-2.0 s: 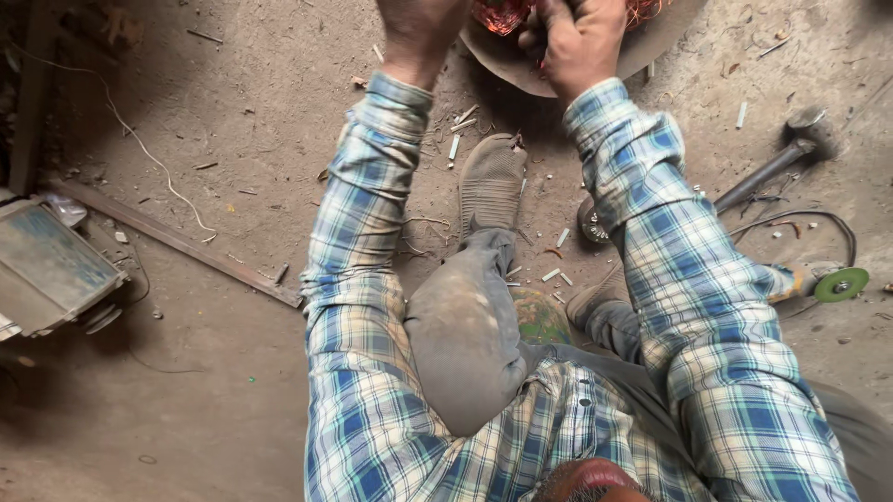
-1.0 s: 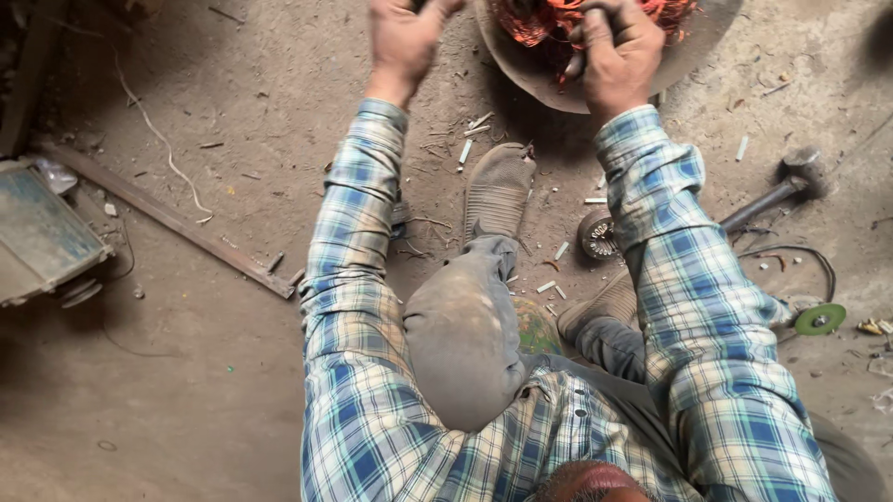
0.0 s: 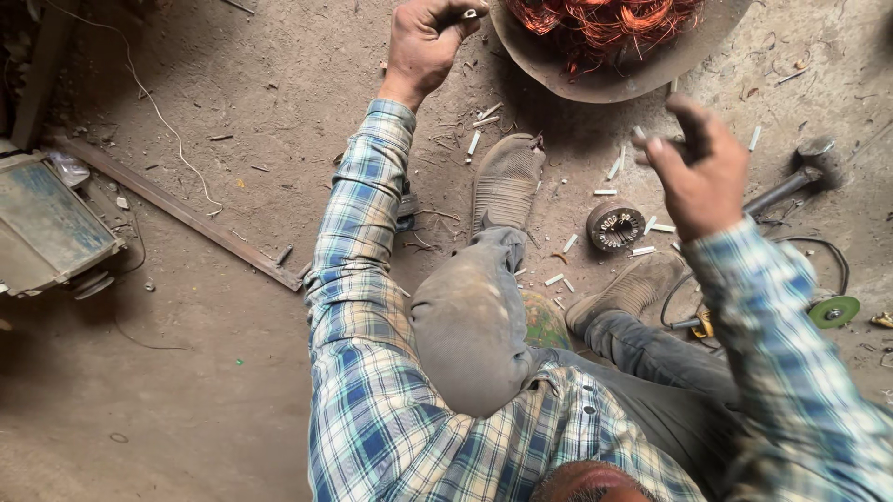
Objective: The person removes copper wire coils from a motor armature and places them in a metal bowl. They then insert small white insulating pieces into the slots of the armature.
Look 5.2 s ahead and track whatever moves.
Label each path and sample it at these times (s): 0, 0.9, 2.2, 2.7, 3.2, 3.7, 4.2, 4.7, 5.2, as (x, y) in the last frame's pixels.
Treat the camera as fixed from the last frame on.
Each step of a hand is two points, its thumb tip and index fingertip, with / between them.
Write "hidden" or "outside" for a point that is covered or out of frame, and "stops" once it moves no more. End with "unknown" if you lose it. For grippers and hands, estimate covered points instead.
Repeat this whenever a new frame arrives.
slotted metal motor core: (615, 227) (615, 227) hidden hidden hidden (686, 243) (695, 296) (671, 272) (670, 278)
small white insulating piece: (470, 14) (456, 86) hidden hidden hidden hidden hidden hidden hidden
left hand: (470, 18)/(481, 10) (490, 70)/(497, 52) unknown
right hand: (654, 139)/(667, 103) (734, 374)/(789, 360) (780, 387)/(820, 379) (872, 438)/outside outside (882, 395)/outside (758, 345)/(801, 341) (750, 327)/(784, 335) (746, 320)/(773, 324)

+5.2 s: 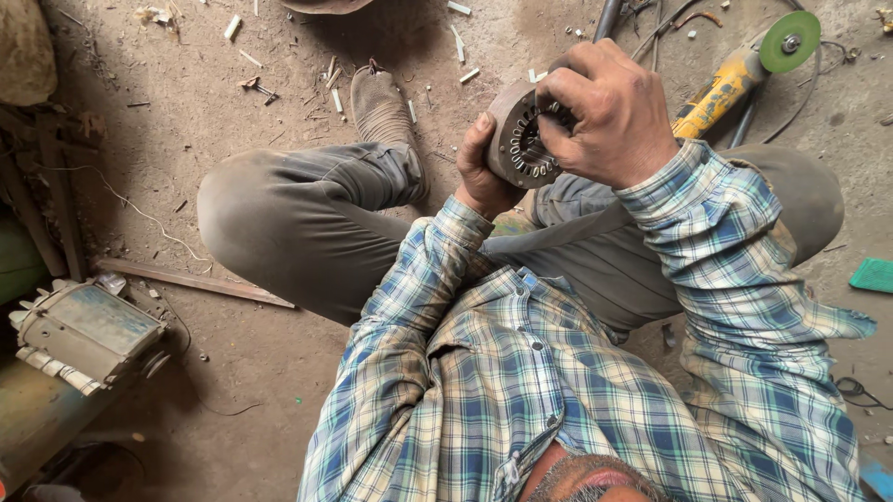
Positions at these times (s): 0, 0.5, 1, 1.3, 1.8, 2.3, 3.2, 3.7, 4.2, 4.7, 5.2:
slotted metal motor core: (522, 137) (525, 129) (527, 133) (527, 132) (526, 131) (525, 130) (553, 109) (583, 125) (579, 134) (556, 147) (632, 121)
small white insulating piece: hidden hidden hidden hidden hidden hidden hidden hidden (549, 120) (532, 132) (502, 141)
left hand: (481, 116)/(536, 92) (495, 132)/(541, 86) (514, 150)/(540, 76) (523, 156)/(532, 72) (518, 152)/(527, 70) (474, 115)/(537, 82) (577, 145)/(523, 59) (510, 89)/(508, 74) (540, 123)/(537, 124) (528, 128)/(528, 137) (484, 153)/(486, 156)
right hand: (542, 112)/(554, 97) (550, 103)/(560, 90) (554, 111)/(566, 103) (554, 111)/(567, 105) (567, 107)/(573, 103) (570, 93)/(580, 88) (614, 93)/(594, 37) (643, 102)/(582, 48) (608, 135)/(580, 44) (559, 187)/(563, 50) (641, 142)/(666, 12)

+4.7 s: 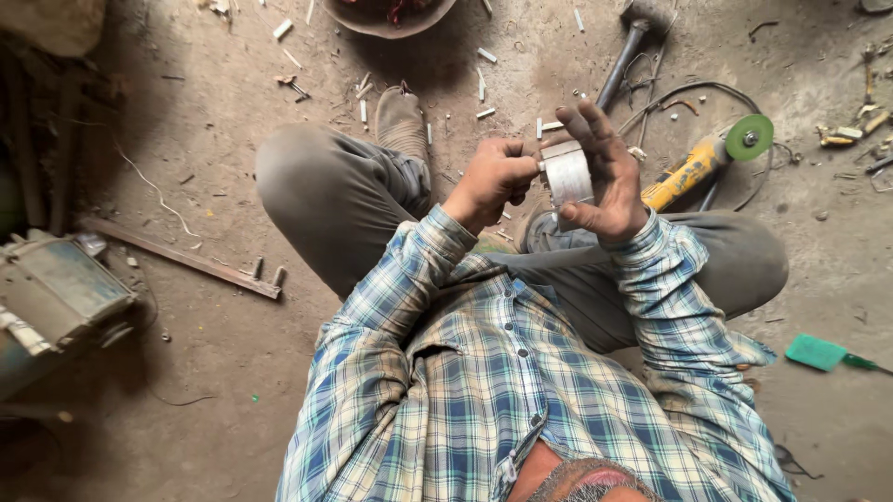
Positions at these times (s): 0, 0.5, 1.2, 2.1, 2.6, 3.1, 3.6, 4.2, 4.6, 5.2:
slotted metal motor core: (568, 177) (634, 165) (631, 172) (601, 186) (615, 180) (655, 174) (615, 191) (632, 184) (630, 185) (621, 183)
small white insulating piece: (541, 166) (513, 170) hidden hidden hidden hidden hidden hidden hidden hidden
left hand: (539, 162)/(537, 170) (496, 177)/(496, 181) (506, 165)/(513, 147) (562, 157)/(562, 161) (553, 148)/(554, 147) (575, 169)/(575, 159) (572, 171)/(573, 179) (557, 170)/(558, 173) (590, 177)/(595, 143) (585, 181)/(601, 145)
right hand: (566, 210)/(584, 98) (641, 183)/(670, 85) (693, 166)/(640, 100) (608, 201)/(607, 114) (623, 188)/(634, 97) (708, 182)/(681, 110) (625, 217)/(630, 127) (633, 214)/(667, 111) (662, 194)/(664, 103) (659, 178)/(643, 107)

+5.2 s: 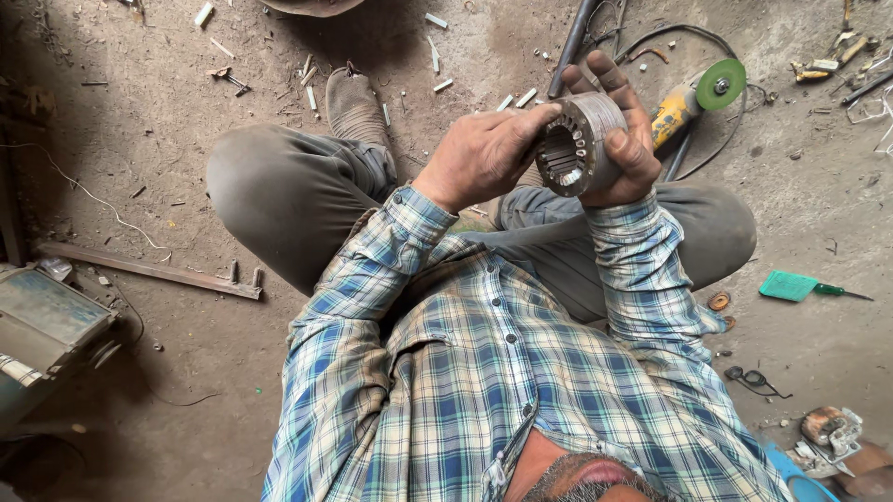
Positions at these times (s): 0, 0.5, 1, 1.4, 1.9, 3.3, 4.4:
slotted metal motor core: (579, 144) (592, 141) (589, 143) (584, 146) (588, 147) (592, 148) (604, 144)
left hand: (542, 145)/(553, 105) (510, 142)/(512, 129) (542, 153)/(549, 113) (537, 154)/(550, 112) (541, 156)/(539, 142) (495, 165)/(501, 136) (497, 176)/(493, 167)
right hand: (616, 136)/(597, 54) (645, 125)/(605, 60) (631, 138)/(607, 56) (626, 139)/(596, 64) (633, 137)/(596, 66) (639, 141)/(610, 61) (646, 134)/(617, 64)

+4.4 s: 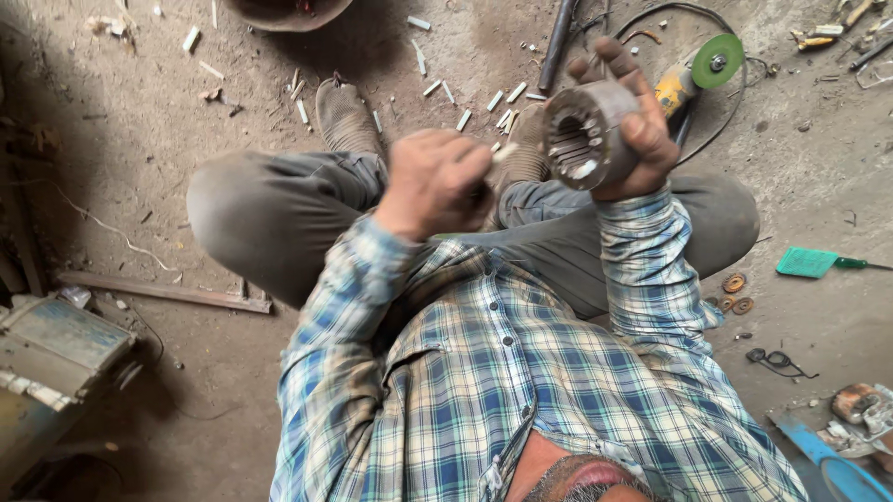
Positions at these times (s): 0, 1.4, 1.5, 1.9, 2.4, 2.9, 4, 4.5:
slotted metal motor core: (590, 134) (560, 144) (562, 146) (623, 124) (584, 135) (557, 142) (556, 131) (552, 136)
left hand: (484, 173)/(479, 165) (529, 173)/(517, 161) (529, 174)/(515, 162) (457, 150)/(441, 121) (579, 195)/(552, 78) (514, 139)/(587, 121) (518, 136)/(520, 89) (515, 134)/(528, 106)
right hand: (630, 122)/(598, 50) (597, 139)/(573, 51) (596, 143)/(577, 49) (688, 119)/(657, 23) (645, 126)/(604, 32) (606, 122)/(536, 67) (614, 117)/(546, 58) (606, 113)/(536, 63)

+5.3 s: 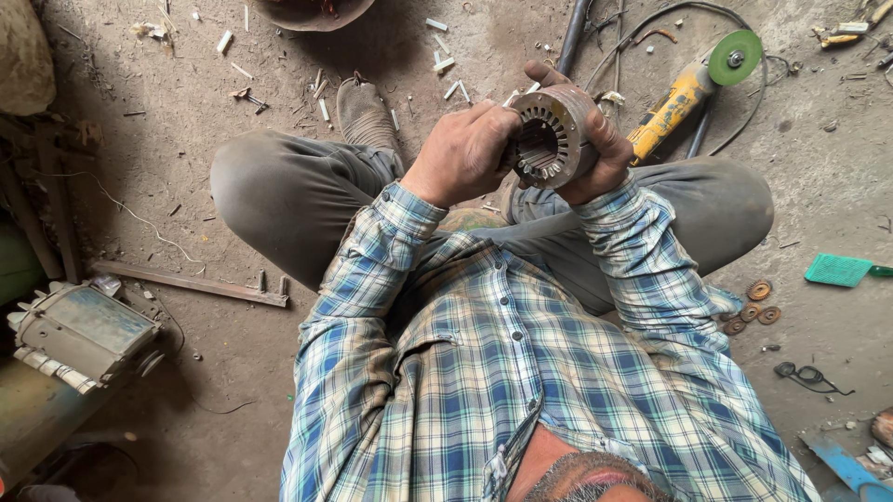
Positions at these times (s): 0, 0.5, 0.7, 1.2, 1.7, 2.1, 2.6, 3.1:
slotted metal motor core: (553, 135) (556, 130) (555, 135) (553, 140) (565, 132) (567, 133) stops
small white insulating piece: hidden hidden hidden hidden (526, 131) (507, 126) hidden hidden
left hand: (511, 144)/(509, 124) (511, 140)/(513, 102) (517, 144)/(520, 101) (514, 148)/(525, 116) (474, 139)/(483, 102) (489, 132)/(493, 118) (524, 160)/(520, 147) (529, 167)/(525, 157)
right hand: (599, 115)/(535, 68) (604, 114)/(545, 65) (598, 118)/(539, 67) (592, 124)/(530, 75) (613, 109)/(551, 73) (621, 111)/(551, 70) (628, 130)/(567, 62) (613, 143)/(565, 63)

